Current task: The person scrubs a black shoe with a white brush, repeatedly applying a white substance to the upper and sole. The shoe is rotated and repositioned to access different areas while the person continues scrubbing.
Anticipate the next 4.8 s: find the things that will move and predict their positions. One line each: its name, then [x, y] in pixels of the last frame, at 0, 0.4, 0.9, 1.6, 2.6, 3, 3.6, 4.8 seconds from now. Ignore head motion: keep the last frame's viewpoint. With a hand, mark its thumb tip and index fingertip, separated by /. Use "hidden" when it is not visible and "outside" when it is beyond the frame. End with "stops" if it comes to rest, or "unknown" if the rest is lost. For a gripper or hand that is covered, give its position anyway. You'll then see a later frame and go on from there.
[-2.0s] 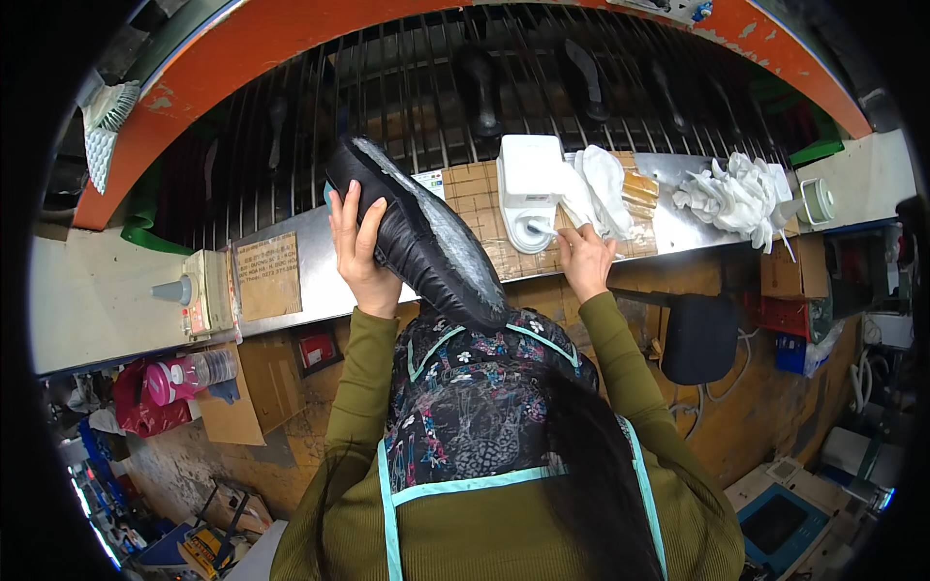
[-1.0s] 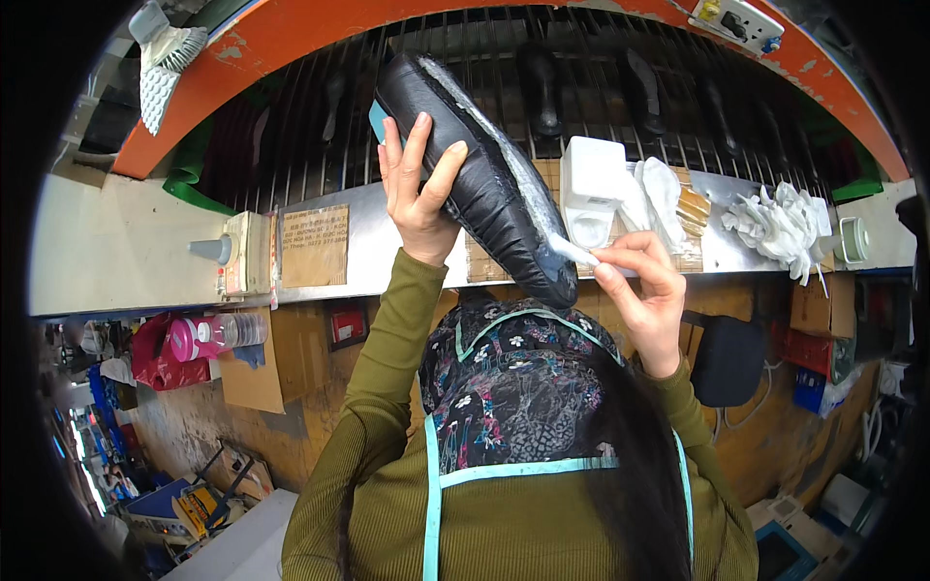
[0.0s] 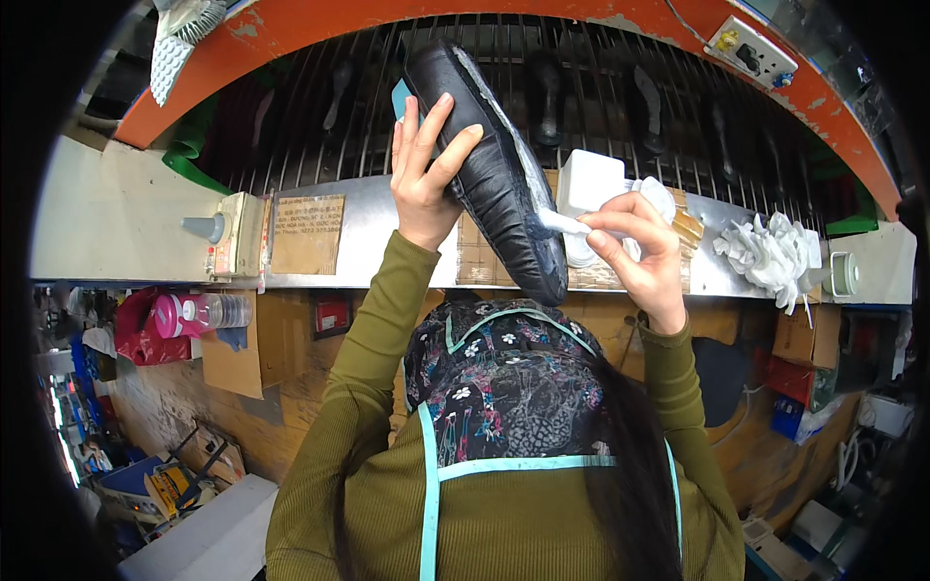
black leather shoe on teal last: [491, 171] [498, 173] [512, 188] [530, 207] [506, 217] [406, 194] [421, 214] [506, 183]
small white brush: [567, 224] [576, 234] [579, 236] [559, 195] [589, 213] [603, 255] [604, 264] [567, 81]
left hand: [486, 162]/[482, 128] [491, 161]/[487, 118] [500, 173]/[492, 123] [531, 251]/[523, 172] [525, 292]/[542, 237] [313, 204]/[365, 137] [354, 190]/[426, 175] [499, 259]/[488, 153]
right hand: [588, 238]/[583, 221] [594, 246]/[590, 228] [596, 246]/[591, 228] [575, 201]/[566, 181] [602, 217]/[595, 205] [611, 262]/[612, 260] [609, 261]/[603, 263] [578, 106]/[581, 82]

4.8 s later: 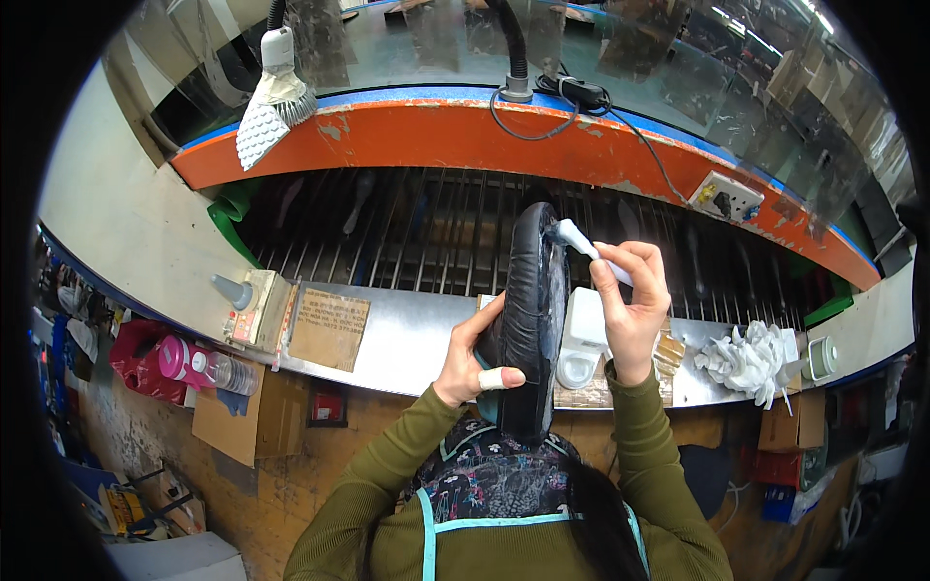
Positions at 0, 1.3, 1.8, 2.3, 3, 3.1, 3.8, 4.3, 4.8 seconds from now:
black leather shoe on teal last: [530, 320] [535, 327] [529, 333] [519, 335] [507, 342] [509, 341] [503, 316] [491, 313] [492, 321]
small white brush: [586, 245] [582, 270] [569, 309] [561, 306] [539, 334] [539, 324] [539, 330] [537, 360] [546, 375]
left hand: [522, 379]/[515, 293] [522, 338]/[529, 293] [516, 327]/[529, 295] [494, 307]/[521, 300] [480, 310]/[500, 306] [484, 310]/[501, 305] [482, 288]/[496, 279] [469, 282]/[480, 271] [467, 272]/[488, 281]
right hand: [591, 265]/[596, 247] [595, 284]/[596, 269] [581, 316]/[581, 303] [578, 307]/[577, 293] [558, 349]/[555, 336] [558, 339]/[557, 326] [556, 341]/[553, 330] [554, 367]/[551, 356] [559, 380]/[558, 369]

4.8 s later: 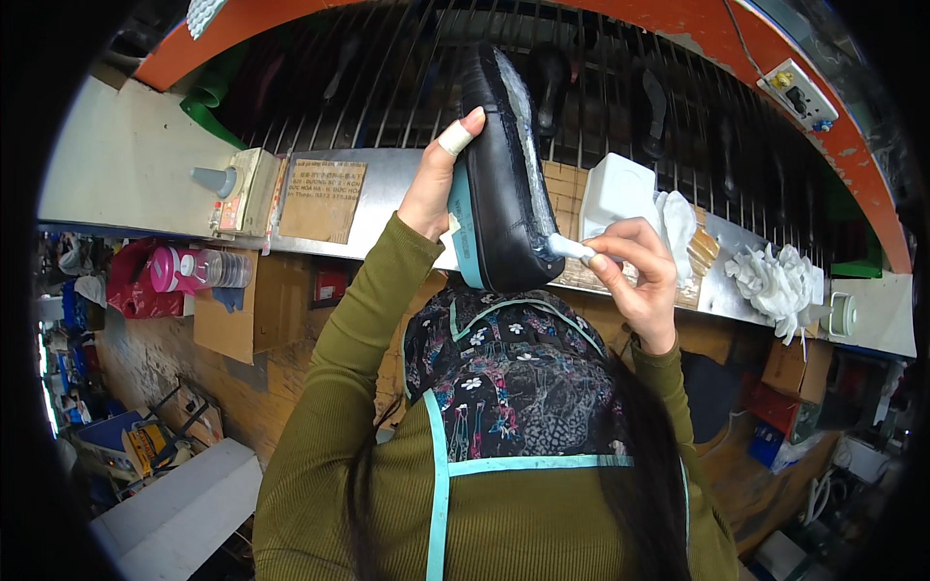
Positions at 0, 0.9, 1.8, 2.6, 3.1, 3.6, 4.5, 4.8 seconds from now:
black leather shoe on teal last: [507, 174] [519, 227] [567, 284] [541, 278] [429, 176] [490, 196] [501, 193] [498, 186]
small white brush: [573, 248] [518, 255] [477, 207] [668, 180] [635, 254] [642, 250] [537, 151] [571, 57]
left hand: [477, 112]/[504, 127] [515, 157]/[570, 183] [583, 281]/[609, 319] [558, 257]/[592, 305] [419, 165]/[458, 176] [438, 162]/[499, 163] [441, 164]/[512, 159] [436, 151]/[511, 146]
right hand: [589, 258]/[588, 242] [578, 238]/[573, 219] [552, 212]/[539, 195] [663, 210]/[650, 205] [627, 267]/[628, 268] [628, 256]/[622, 260] [583, 203]/[588, 184] [600, 115]/[606, 105]

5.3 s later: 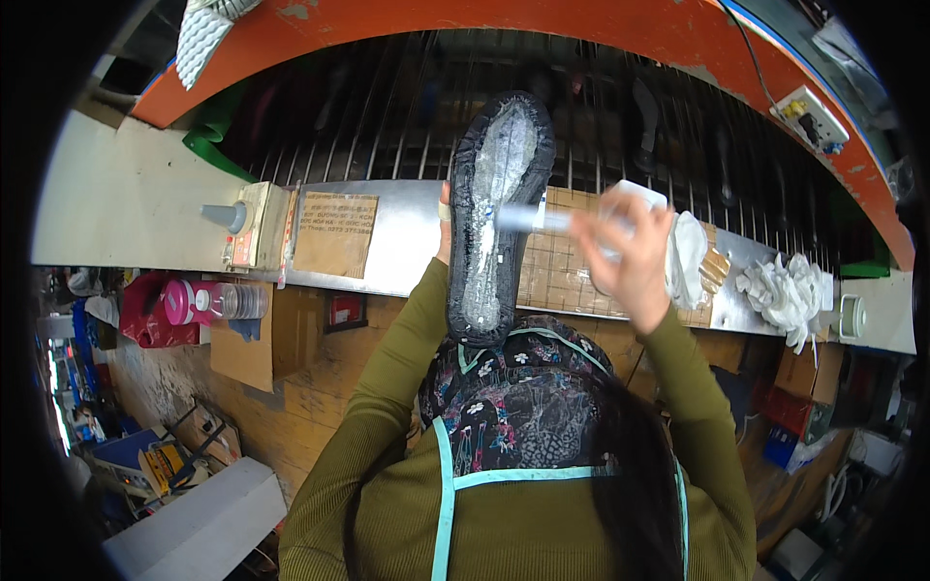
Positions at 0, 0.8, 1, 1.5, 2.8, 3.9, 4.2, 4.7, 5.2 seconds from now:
black leather shoe on teal last: [496, 218] [462, 222] [449, 230] [462, 219] [584, 246] [556, 245] [529, 238] [542, 236] [581, 254]
small white brush: [541, 219] [648, 288] [649, 296] [649, 296] [649, 296] [649, 296] [626, 282] [635, 298] [635, 250]
white insole-shaped filler pad: [687, 257] [687, 257] [687, 257] [684, 256] [636, 264] [575, 222] [545, 212] [562, 216] [606, 241]
left hand: [442, 182]/[504, 175] [463, 226]/[481, 214] [449, 229]/[469, 221] [491, 234]/[489, 226] [530, 194]/[595, 179] [500, 198]/[558, 196] [473, 195]/[539, 195] [486, 193]/[549, 193] [527, 201]/[583, 192]
right hand: [576, 238]/[579, 223] [633, 295]/[637, 295] [669, 261]/[670, 263] [689, 233]/[693, 232] [642, 167]/[645, 158] [648, 262]/[672, 246] [629, 300]/[637, 291] [639, 300]/[630, 305] [649, 265]/[651, 243]

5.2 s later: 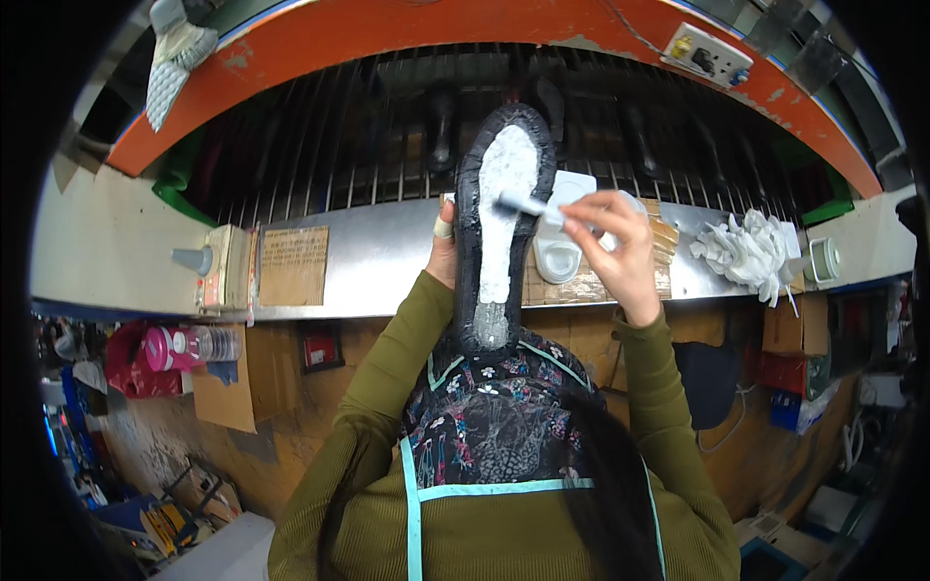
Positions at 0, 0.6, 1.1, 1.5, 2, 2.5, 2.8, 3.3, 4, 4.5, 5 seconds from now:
black leather shoe on teal last: [498, 232] [447, 216] [394, 199] [363, 191] [340, 185] [319, 135] stops
small white brush: [538, 209] [440, 179] [389, 161] [438, 182] [501, 212] [557, 243] [583, 270] [573, 274] [557, 223] [508, 120] [513, 116]
white insole-shaped filler pad: [503, 203] [448, 193] [396, 180] [370, 161] [343, 142] [320, 127] stops
black leather shoe on teal last: [440, 128] [440, 128] [440, 141] [440, 150] [439, 162] [430, 261] [386, 201] [379, 220] [503, 201] [476, 211] [471, 190]
left hand: [441, 195]/[501, 183] [389, 198]/[449, 186] [360, 193]/[399, 188] [344, 164]/[362, 158] [334, 202]/[344, 201] [388, 289]/[441, 261] [373, 267]/[387, 188] [353, 195]/[397, 148] [476, 219]/[464, 139] [476, 259]/[465, 192] [468, 234]/[453, 159]
right hand: [569, 230]/[565, 209] [498, 206]/[494, 188] [441, 182]/[435, 167] [440, 148]/[450, 144] [445, 150]/[458, 142] [557, 264]/[551, 269] [591, 282]/[594, 282] [584, 281]/[585, 288] [573, 256]/[581, 237] [551, 171]/[557, 152] [554, 158]/[557, 140]

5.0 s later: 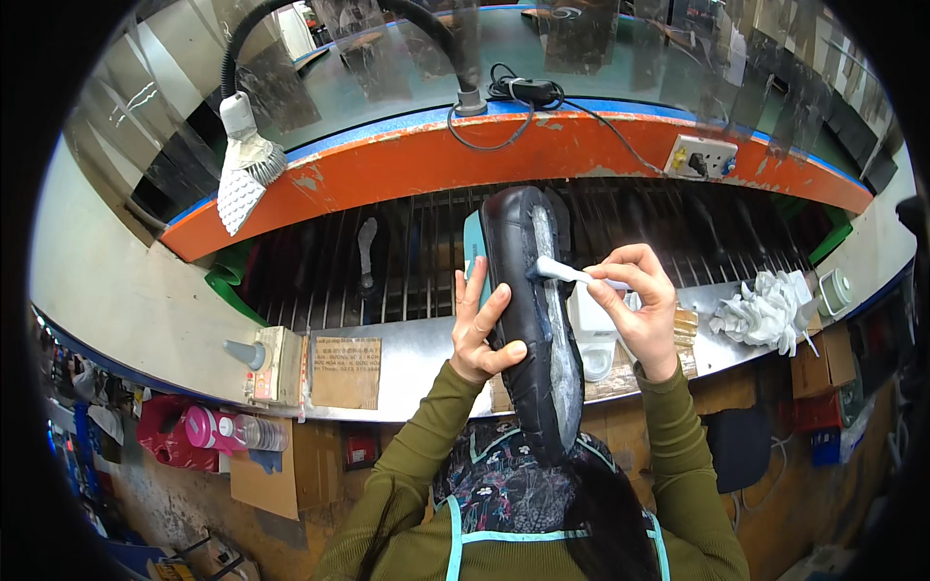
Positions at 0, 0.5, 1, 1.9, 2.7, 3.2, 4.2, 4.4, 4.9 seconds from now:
small white brush: [568, 273] [572, 323] [578, 363] [560, 333] [571, 357] [579, 351] [593, 311] [587, 304] [584, 296]
black leather shoe on teal last: [532, 320] [532, 308] [526, 324] [510, 322] [522, 334] [523, 326] [562, 327] [569, 337] [573, 363]
left hand: [525, 351]/[511, 291] [525, 321]/[521, 300] [524, 318]/[521, 306] [502, 312]/[507, 301] [513, 329]/[507, 283] [517, 326]/[505, 276] [574, 389]/[552, 311] [579, 403]/[569, 331] [573, 428]/[590, 372]
right hand: [590, 284]/[591, 269] [596, 323]/[594, 309] [594, 382]/[591, 372] [579, 343]/[579, 333] [594, 372]/[592, 360] [597, 363]/[596, 351] [603, 324]/[601, 310] [596, 315]/[594, 301] [593, 306]/[592, 295]

